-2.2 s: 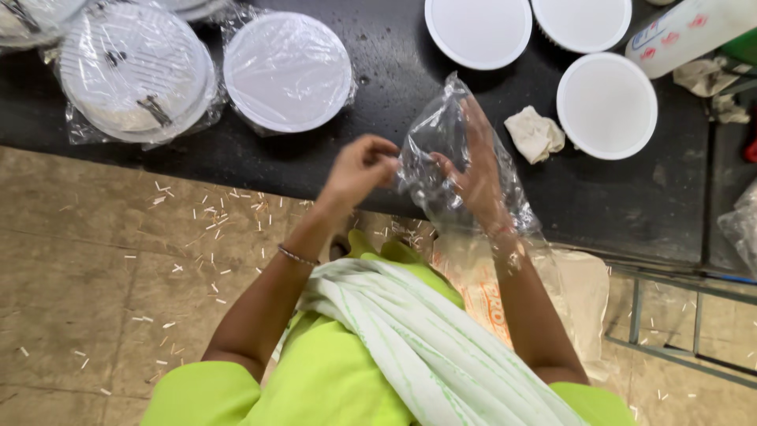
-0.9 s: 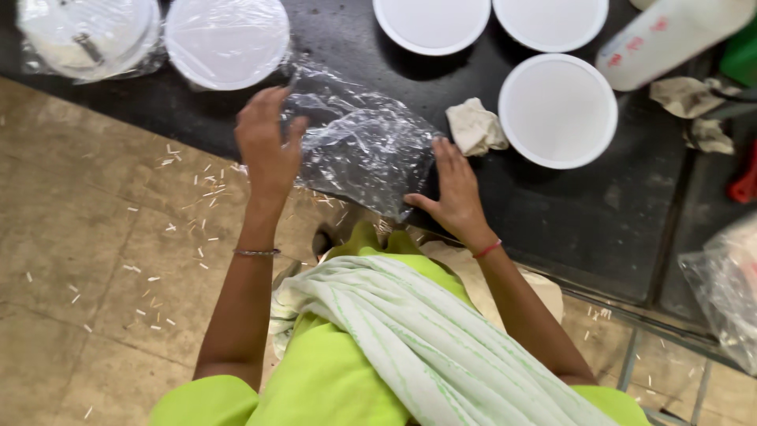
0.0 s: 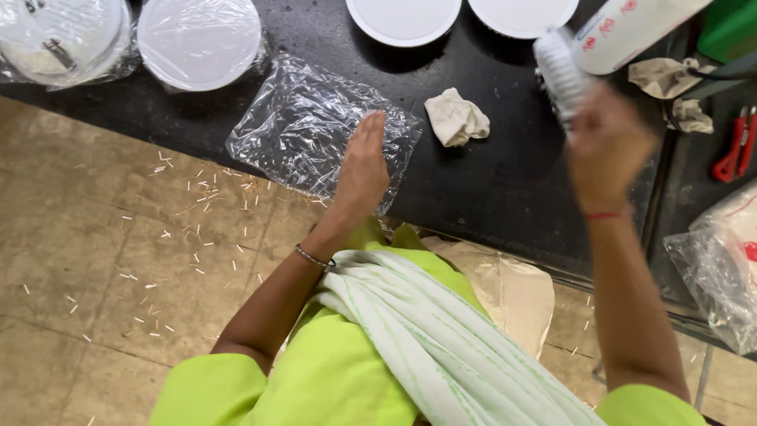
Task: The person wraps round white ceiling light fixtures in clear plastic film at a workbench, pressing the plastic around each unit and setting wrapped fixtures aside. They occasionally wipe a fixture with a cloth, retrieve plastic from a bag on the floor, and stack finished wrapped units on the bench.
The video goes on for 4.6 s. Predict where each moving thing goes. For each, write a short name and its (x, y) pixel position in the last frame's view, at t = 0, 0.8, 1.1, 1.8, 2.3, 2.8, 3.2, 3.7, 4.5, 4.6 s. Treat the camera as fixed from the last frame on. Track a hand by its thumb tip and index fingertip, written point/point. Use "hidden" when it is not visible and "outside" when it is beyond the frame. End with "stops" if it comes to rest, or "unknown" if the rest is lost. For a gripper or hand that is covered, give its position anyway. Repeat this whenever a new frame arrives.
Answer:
round white light fixture: (563, 78) (400, 182) (369, 136) (327, 87) (303, 105) (273, 101) (282, 100) (301, 108) (309, 117) (307, 117)
clear plastic bag: (322, 133) (310, 130) (368, 124) (368, 121) (373, 121) (355, 132) (360, 140) (371, 144) stops
left hand: (370, 154)/(378, 113) (385, 172)/(396, 130) (419, 188)/(438, 145) (369, 162)/(383, 139) (336, 86)/(332, 78) (331, 93)/(324, 77) (348, 97)/(350, 75) (348, 115)/(362, 94) (374, 104)/(359, 88) (370, 102)/(356, 67)
right hand: (594, 108)/(593, 107) (464, 195)/(453, 188) (439, 175)/(433, 163) (417, 143)/(414, 129) (456, 87)/(449, 77) (386, 117)/(375, 107) (375, 120)/(374, 112) (389, 109)/(380, 121) stops

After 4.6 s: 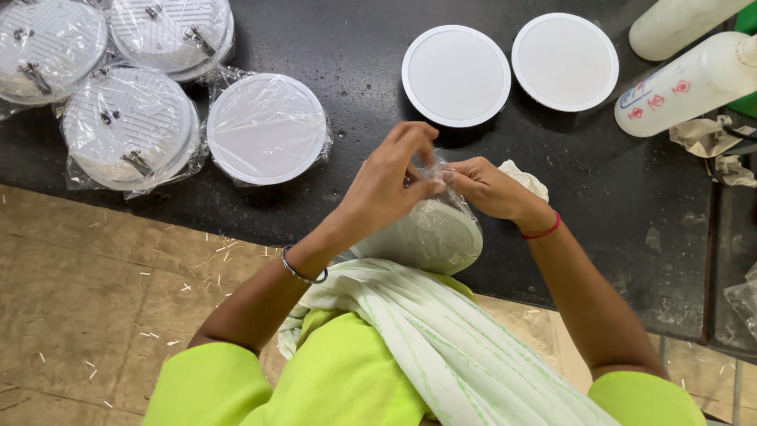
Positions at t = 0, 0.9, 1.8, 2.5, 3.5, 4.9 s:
round white light fixture: (422, 232) (419, 236) (255, 118) (261, 103) hidden hidden
clear plastic bag: (431, 221) (429, 225) (284, 116) (241, 93) hidden hidden
white sack with orange print: (546, 340) (546, 340) (546, 340) (546, 340) (528, 407) (598, 388)
left hand: (442, 186)/(430, 157) (432, 202)/(433, 166) (248, 182)/(285, 175) (236, 128)/(252, 117) (511, 360)/(524, 365) (588, 357)/(646, 335)
right hand: (445, 175)/(431, 187) (448, 204)/(442, 183) (302, 175)/(274, 147) (450, 287)/(450, 272) (461, 409)/(462, 391) (635, 406)/(638, 404)

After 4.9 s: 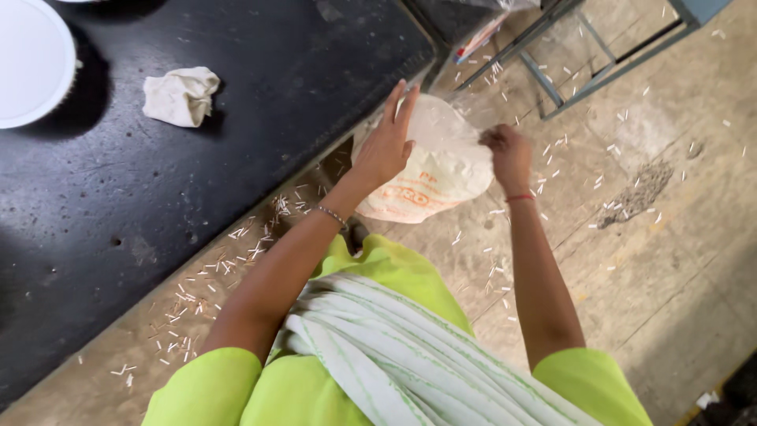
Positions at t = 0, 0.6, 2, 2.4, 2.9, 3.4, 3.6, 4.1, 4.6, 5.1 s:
round white light fixture: (20, 57) (20, 57) (20, 57) (20, 57) (20, 57) (20, 57) outside outside (206, 126) (158, 169)
clear plastic bag: (464, 124) (385, 102) (96, 200) (90, 231) (99, 223) (104, 232) (85, 229) (69, 233) (65, 233) (101, 199)
white sack with orange print: (423, 160) (345, 151) stops
left hand: (410, 144)/(412, 85) (313, 91)/(334, 86) (33, 218)/(39, 215) (6, 277)/outside (124, 207)/(65, 207) (110, 196)/(41, 205) (228, 199)/(141, 185) (149, 181)/(117, 173) (128, 158)/(95, 151) (194, 140)/(158, 114)
right hand: (486, 135)/(486, 132) (451, 98)/(439, 89) (105, 233)/(25, 185) (199, 195)/(158, 159) (225, 200)/(195, 182) (191, 179)/(173, 180) (110, 64)/(63, 54) outside (232, 59)/(226, 72) (215, 125)/(202, 123)

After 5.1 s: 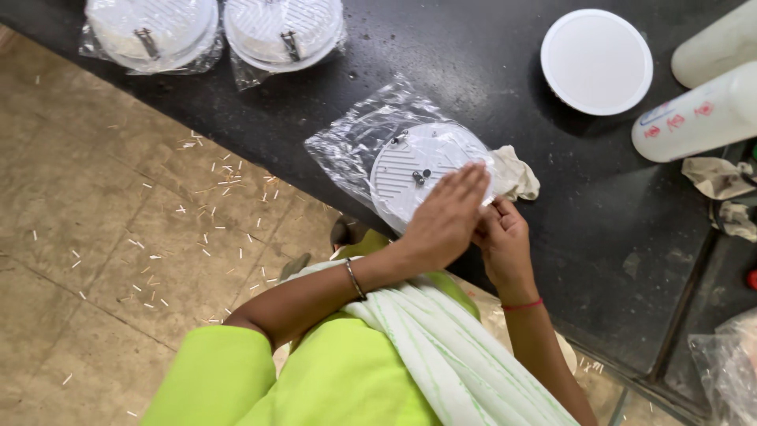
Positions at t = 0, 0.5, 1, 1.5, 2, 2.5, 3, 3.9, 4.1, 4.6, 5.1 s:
round white light fixture: (431, 178) (402, 149) (403, 108) (390, 171) (383, 170) (384, 171) (373, 156) (384, 161) (384, 159) (398, 115) (406, 1)
clear plastic bag: (396, 154) (402, 161) (431, 111) (406, 151) (394, 160) (395, 161) (379, 143) (391, 154) (391, 151) (398, 111) outside
left hand: (476, 210)/(484, 175) (374, 229)/(386, 159) (392, 129)/(388, 91) (394, 151)/(404, 125) (390, 134)/(406, 121) (414, 125)/(406, 100) (453, 213)/(436, 131) (402, 147)/(419, 145) (402, 148)/(427, 143) (382, 95)/(389, 45) (325, 103)/(326, 68)
right hand: (486, 208)/(479, 193) (457, 181)/(457, 168) (533, 155)/(512, 133) (451, 145)/(437, 135) (425, 155)/(420, 142) (427, 138)/(423, 139) (434, 135)/(425, 146) (439, 139)/(429, 146) (446, 142)/(433, 144) (486, 121)/(483, 116) (440, 72)/(446, 66)

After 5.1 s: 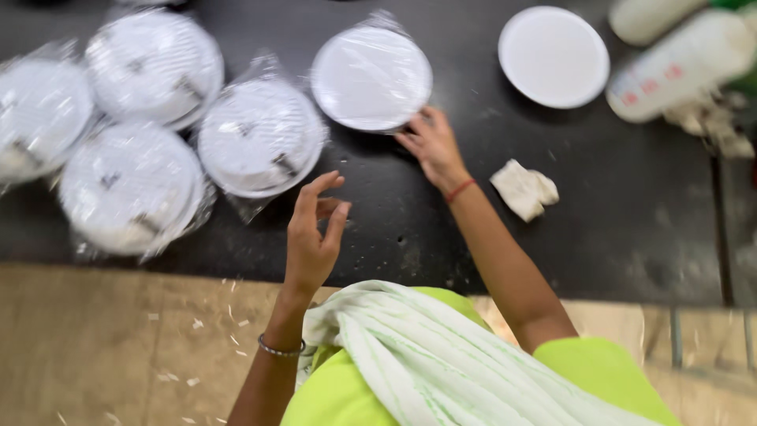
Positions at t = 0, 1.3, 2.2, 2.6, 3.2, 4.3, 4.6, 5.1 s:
round white light fixture: (371, 78) hidden hidden hidden (366, 99) stops
clear plastic bag: (371, 73) hidden hidden hidden (369, 104) stops
clear plastic bag: hidden hidden hidden hidden (754, 396) (468, 248) (458, 246) (391, 208)
white sack with orange print: (597, 325) (571, 389) (601, 415) (608, 352) (570, 329) stops
left hand: (344, 207)/(333, 176) (536, 354)/(534, 355) (580, 372)/(630, 376) (596, 321)/(637, 318) (716, 419)/(729, 396) (508, 391)/(561, 348) (398, 213)/(383, 197) (321, 191)/(311, 196)
right hand: (414, 116)/(414, 106) (536, 400)/(528, 392) (537, 349)/(550, 338) (626, 360)/(641, 350) outside (449, 201)/(487, 157) (426, 221)/(452, 166) (438, 247)/(446, 181)

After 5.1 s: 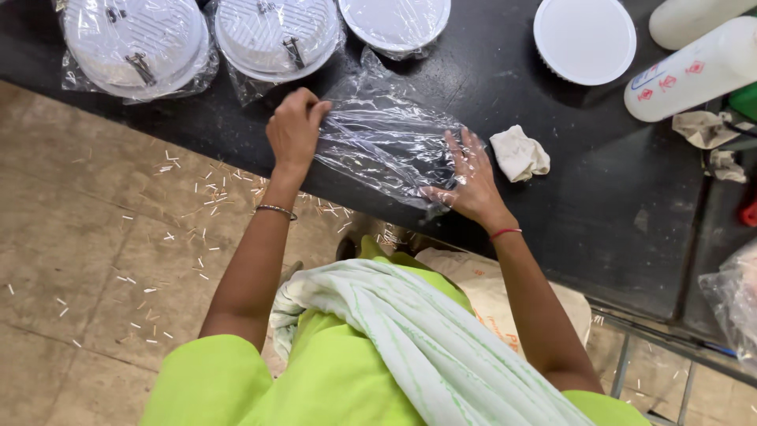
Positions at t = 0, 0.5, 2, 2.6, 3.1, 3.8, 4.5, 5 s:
round white light fixture: (584, 37) (584, 37) (584, 21) (512, 182) (462, 175) (402, 136) (420, 109) (419, 173)
clear plastic bag: (388, 140) (390, 143) (385, 135) (370, 131) (379, 136) (411, 146) (459, 101) (436, 149)
left hand: (325, 99)/(314, 104) (394, 122)/(383, 85) (442, 198)/(440, 146) (447, 136)/(426, 114) (487, 149)/(470, 119) (437, 214)/(432, 156) (402, 130)/(397, 92) (405, 131)/(405, 127)
right hand: (422, 194)/(447, 131) (460, 214)/(450, 198) (611, 53)/(601, 39) (571, 153)/(558, 154) (519, 182)/(507, 170) (453, 150)/(444, 132) (618, 67)/(647, 32) (454, 128)/(437, 122)

